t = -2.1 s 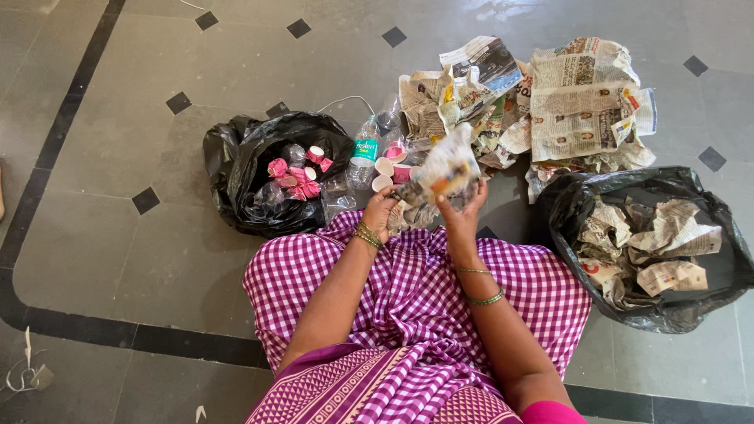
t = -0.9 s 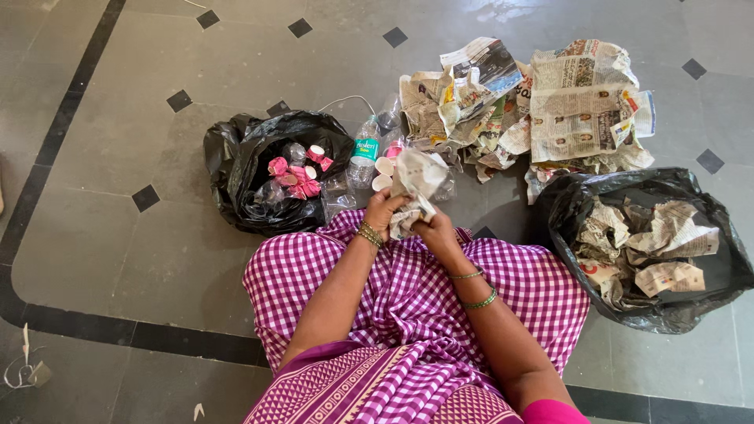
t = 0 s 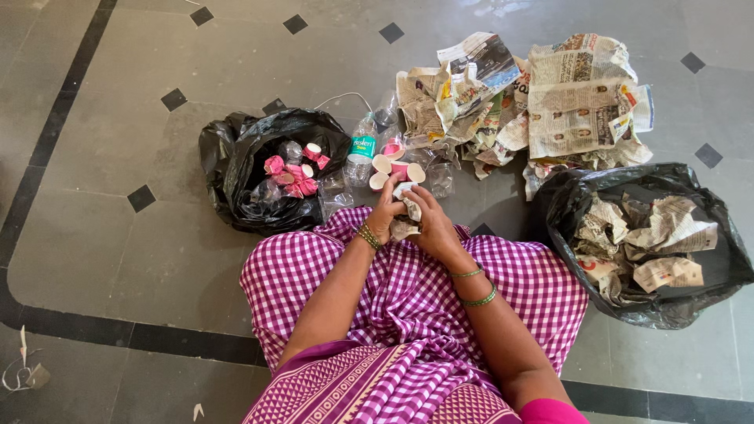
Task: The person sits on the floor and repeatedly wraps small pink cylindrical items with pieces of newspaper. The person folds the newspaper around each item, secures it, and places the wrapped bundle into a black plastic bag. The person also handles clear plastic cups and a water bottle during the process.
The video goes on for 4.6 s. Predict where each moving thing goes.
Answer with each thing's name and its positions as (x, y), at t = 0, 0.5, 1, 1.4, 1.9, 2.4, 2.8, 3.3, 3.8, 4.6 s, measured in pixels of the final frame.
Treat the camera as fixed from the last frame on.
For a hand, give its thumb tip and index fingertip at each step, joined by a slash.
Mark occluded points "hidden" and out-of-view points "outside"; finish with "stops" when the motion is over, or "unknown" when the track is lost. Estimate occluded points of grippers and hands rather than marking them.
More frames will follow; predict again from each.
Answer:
crumpled newspaper sheet: (406, 208) (422, 201) (417, 204) (415, 208) (412, 216) (428, 202) (408, 201) (408, 209) (402, 211) (416, 204)
left hand: (410, 203)/(403, 174) (418, 205)/(414, 175) (424, 207)/(421, 185) (417, 209)/(418, 185) (420, 216)/(418, 184) (418, 195)/(421, 189) (380, 184)/(411, 179) (397, 191)/(404, 187) (380, 183)/(408, 188) (393, 183)/(412, 180)
right hand: (406, 233)/(404, 191) (424, 211)/(420, 202) (416, 216)/(431, 186) (402, 228)/(430, 185) (405, 234)/(417, 186) (421, 213)/(436, 184) (402, 220)/(421, 187) (398, 227)/(415, 193) (395, 237)/(408, 189) (416, 222)/(423, 189)

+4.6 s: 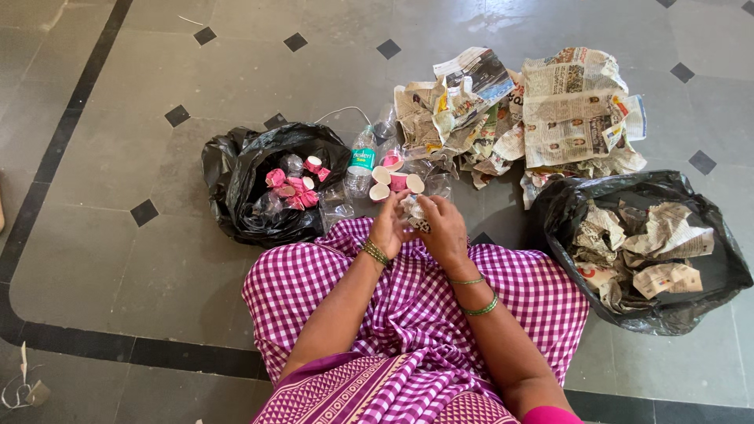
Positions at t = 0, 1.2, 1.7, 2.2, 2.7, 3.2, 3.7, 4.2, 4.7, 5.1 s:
left hand: (391, 193)/(409, 190) (419, 221)/(416, 190) (424, 216)/(410, 187) (423, 219)/(416, 191) (419, 220)/(416, 195) (424, 222)/(421, 195) (431, 230)/(424, 190) (421, 219)/(421, 199) (428, 223)/(422, 192) (420, 217)/(417, 198)

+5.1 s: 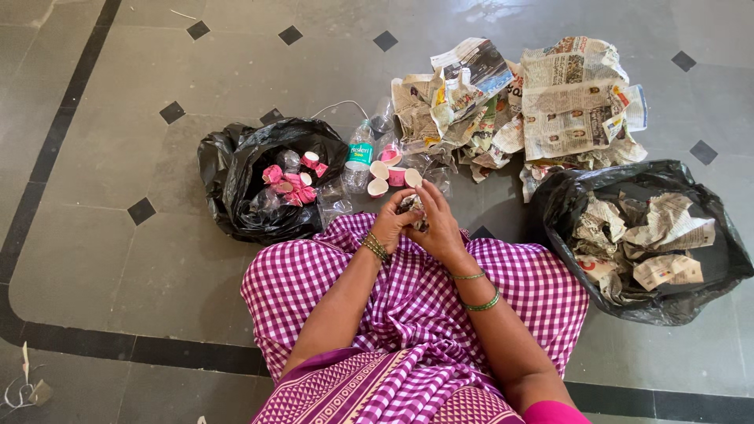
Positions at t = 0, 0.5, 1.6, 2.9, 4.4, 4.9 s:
crumpled newspaper sheet: (413, 211) (439, 203) (643, 186) (613, 195) stops
clear plastic cup: (437, 175) (437, 175) (437, 175) (437, 175) (409, 212) (411, 203)
left hand: (420, 212)/(417, 192) (415, 198)/(419, 188) (411, 199)/(417, 196) (399, 202)/(399, 198) (397, 195)/(399, 191) (402, 203)/(400, 189)
right hand: (407, 230)/(417, 188) (429, 211)/(439, 188) (609, 192)/(661, 183) (476, 190)/(477, 172) (419, 224)/(416, 217) (439, 194)/(438, 189)

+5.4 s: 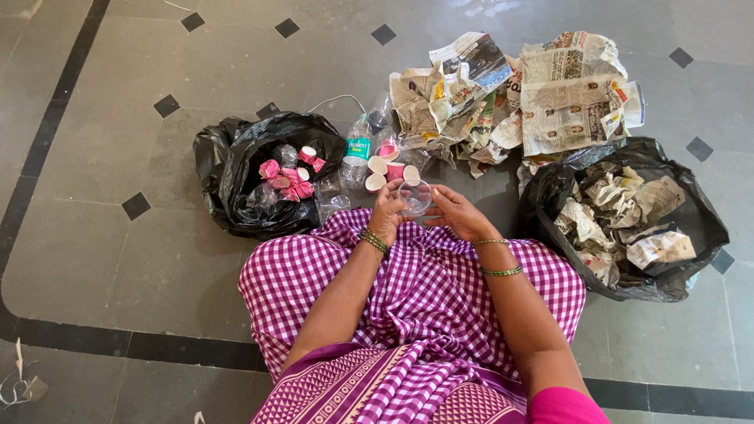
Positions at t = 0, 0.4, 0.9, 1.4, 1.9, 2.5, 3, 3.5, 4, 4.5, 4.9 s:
left hand: (403, 202)/(400, 181) (411, 209)/(404, 185) (415, 210)/(410, 188) (418, 215)/(418, 189) (416, 213)/(418, 191) (416, 197)/(423, 188) (421, 205)/(420, 189) (418, 205)/(414, 189) (419, 208)/(414, 189) (411, 205)/(411, 189) (413, 200)/(413, 185)
right hand: (435, 192)/(422, 189) (432, 196)/(425, 192) (424, 206)/(417, 195) (426, 197)/(422, 199) (425, 197)/(420, 196) (427, 197)/(427, 196) (428, 195)/(424, 191) (409, 219)/(414, 191) (430, 202)/(430, 185) stops

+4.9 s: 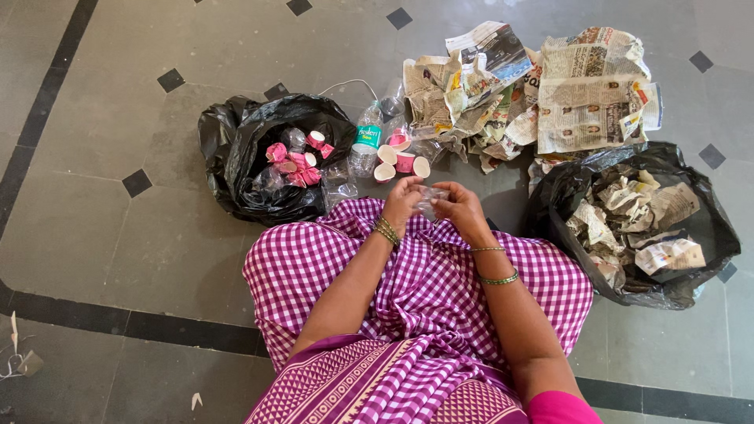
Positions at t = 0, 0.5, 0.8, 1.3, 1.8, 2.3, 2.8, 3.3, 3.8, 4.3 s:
left hand: (421, 194)/(422, 179) (424, 200)/(423, 184) (429, 204)/(422, 181) (421, 200)/(424, 185) (429, 197)/(431, 192) (421, 199)/(420, 190) (430, 210)/(429, 182) (428, 201)/(425, 185) (429, 198)/(422, 191) (426, 195)/(423, 177)

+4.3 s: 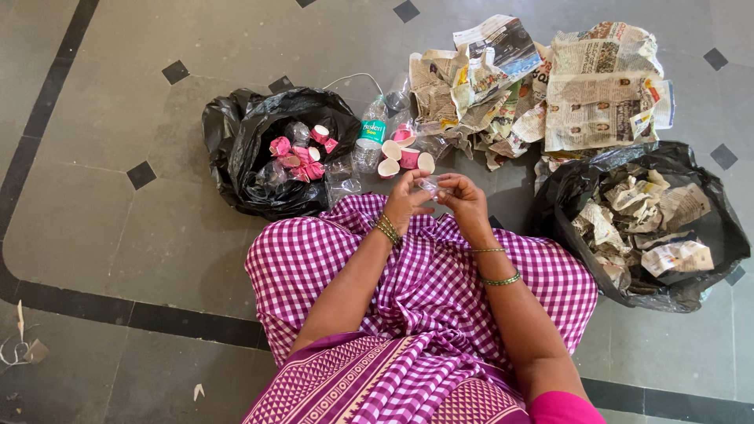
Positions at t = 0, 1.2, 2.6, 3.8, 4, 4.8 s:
clear plastic cup: (429, 187) (367, 152) hidden (298, 131) stops
small torn newspaper piece: hidden hidden (468, 140) (442, 194) (443, 188) (439, 194)
left hand: (430, 192)/(428, 173) (368, 162)/(364, 141) (319, 146)/(320, 131) (434, 219)/(437, 182) (426, 199)/(430, 183) (425, 199)/(427, 192)
right hand: (441, 193)/(441, 185) (445, 186)/(441, 178) (451, 173)/(464, 151) (467, 190)/(470, 182) (465, 187)/(475, 164) (449, 195)/(456, 169)

